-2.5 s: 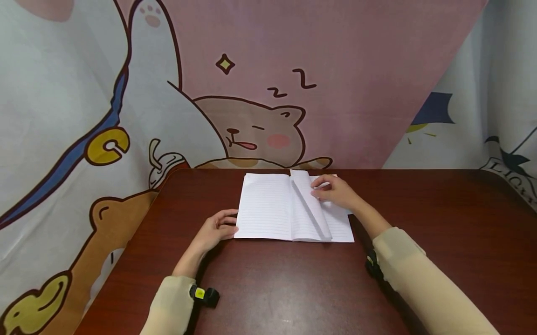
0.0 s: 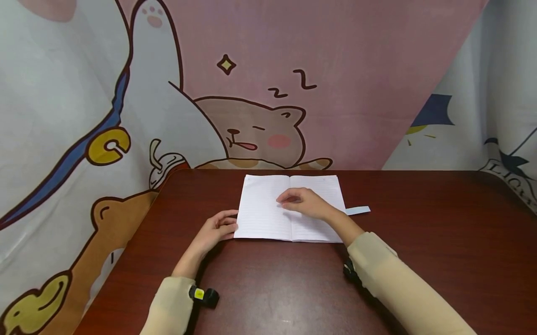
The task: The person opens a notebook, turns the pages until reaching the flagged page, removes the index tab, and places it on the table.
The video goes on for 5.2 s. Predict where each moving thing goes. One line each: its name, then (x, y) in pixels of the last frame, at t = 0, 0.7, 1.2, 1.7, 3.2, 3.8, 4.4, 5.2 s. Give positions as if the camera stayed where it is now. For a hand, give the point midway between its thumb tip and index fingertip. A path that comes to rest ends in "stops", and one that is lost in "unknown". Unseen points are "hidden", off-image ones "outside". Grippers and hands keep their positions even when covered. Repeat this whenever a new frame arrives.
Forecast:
right hand: (286, 204) (287, 201) (290, 197) (293, 194) (320, 179) (329, 174) (335, 173) (337, 176)

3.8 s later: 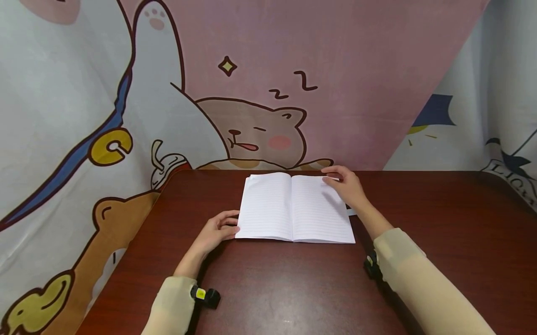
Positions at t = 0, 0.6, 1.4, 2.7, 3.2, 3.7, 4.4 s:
right hand: (330, 175) (336, 173) (338, 176) (341, 182) (341, 182) (341, 180) (345, 176)

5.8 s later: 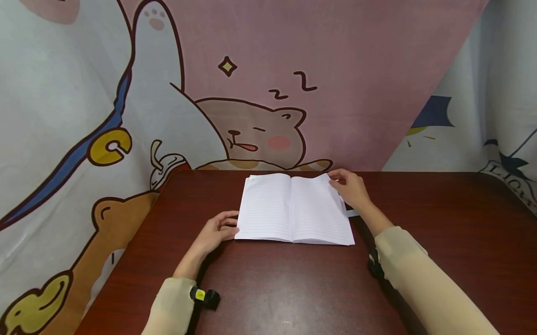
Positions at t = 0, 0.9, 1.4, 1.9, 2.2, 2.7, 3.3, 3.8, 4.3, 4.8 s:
right hand: (336, 178) (331, 181) (327, 185) (322, 187) (322, 188) (318, 190) (313, 191) (310, 191) (304, 194) (296, 200)

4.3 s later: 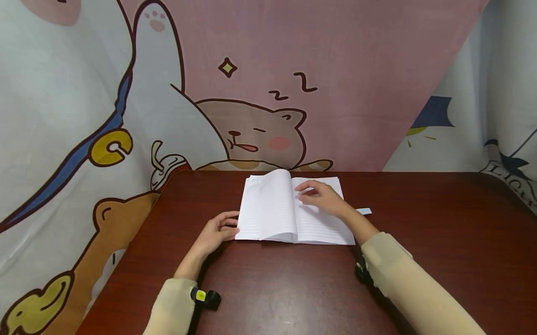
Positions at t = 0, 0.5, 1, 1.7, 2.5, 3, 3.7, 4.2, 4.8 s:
right hand: (304, 195) (297, 200) (294, 203) (292, 205) (300, 195) (311, 183) (325, 175) (331, 175) (334, 177)

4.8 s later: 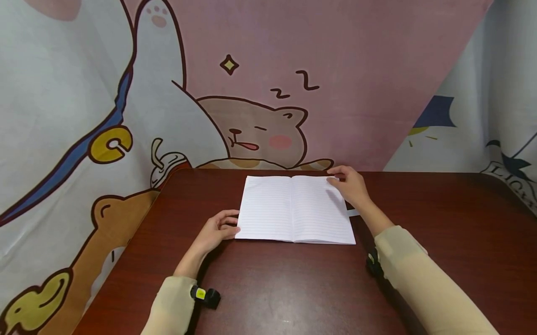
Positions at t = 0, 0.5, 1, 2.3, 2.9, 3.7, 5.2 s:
right hand: (335, 176) (338, 178) (338, 179) (342, 183) (342, 184) (341, 184) (344, 179)

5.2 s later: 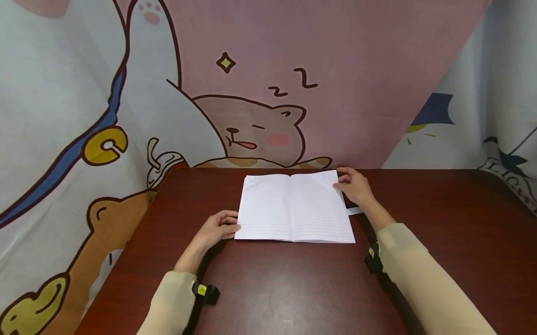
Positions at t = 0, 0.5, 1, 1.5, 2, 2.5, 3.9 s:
right hand: (342, 177) (342, 179) (342, 178) (343, 177) (334, 177) (331, 174) (320, 186)

